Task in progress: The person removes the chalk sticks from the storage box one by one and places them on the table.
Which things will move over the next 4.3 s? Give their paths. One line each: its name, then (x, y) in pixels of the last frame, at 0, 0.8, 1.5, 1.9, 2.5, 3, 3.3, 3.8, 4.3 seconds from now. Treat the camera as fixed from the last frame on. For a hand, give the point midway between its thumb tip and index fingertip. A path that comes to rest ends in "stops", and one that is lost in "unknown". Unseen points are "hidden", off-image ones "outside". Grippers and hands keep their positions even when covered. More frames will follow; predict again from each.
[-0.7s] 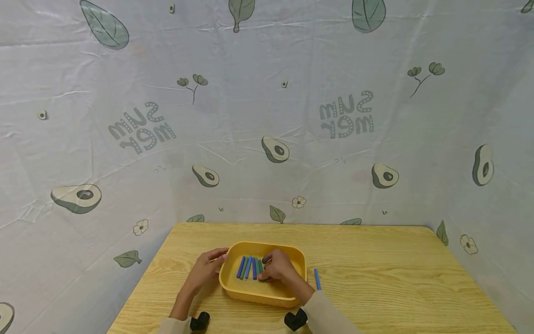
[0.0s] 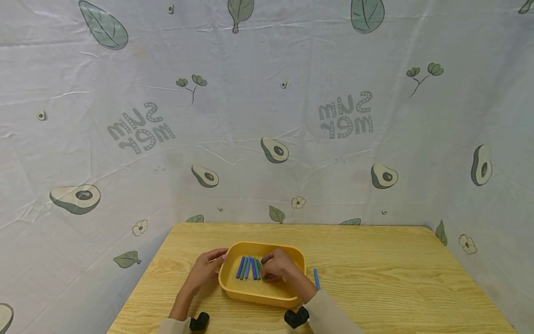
teal green chalk stick: (262, 270) (264, 268) (269, 265) (273, 263) (281, 258) (291, 255) (294, 255) (300, 255) (311, 259)
right hand: (265, 269) (269, 266) (275, 263) (278, 260) (286, 255) (296, 253) (299, 253) (306, 254) (317, 257)

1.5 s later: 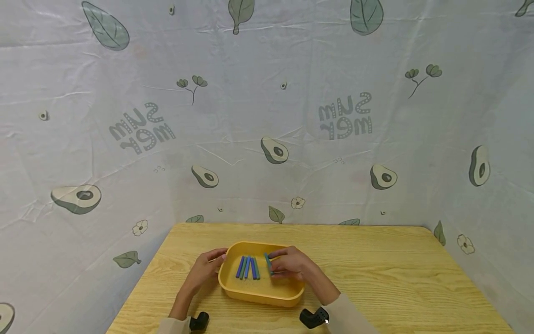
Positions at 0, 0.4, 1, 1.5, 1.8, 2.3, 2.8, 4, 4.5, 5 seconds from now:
teal green chalk stick: (269, 264) (273, 262) (281, 257) (291, 254) (294, 255) (299, 255) (311, 258) (322, 277) stops
right hand: (274, 263) (278, 260) (285, 255) (296, 253) (299, 253) (305, 254) (316, 257) (328, 274) (325, 277) (324, 276)

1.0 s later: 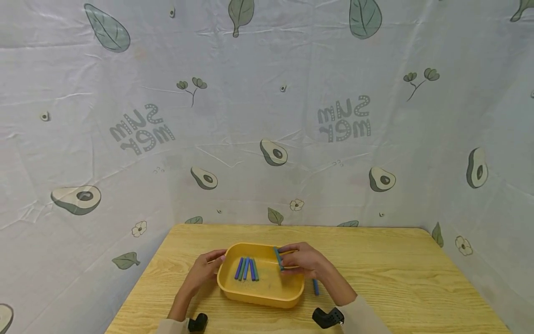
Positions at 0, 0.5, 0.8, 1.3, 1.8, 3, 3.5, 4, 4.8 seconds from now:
teal green chalk stick: (279, 259) (290, 256) (293, 256) (298, 256) (310, 260) (320, 279) (319, 281) stops
right hand: (284, 256) (295, 255) (298, 255) (304, 255) (315, 258) (327, 275) (324, 279) (323, 278) (314, 260)

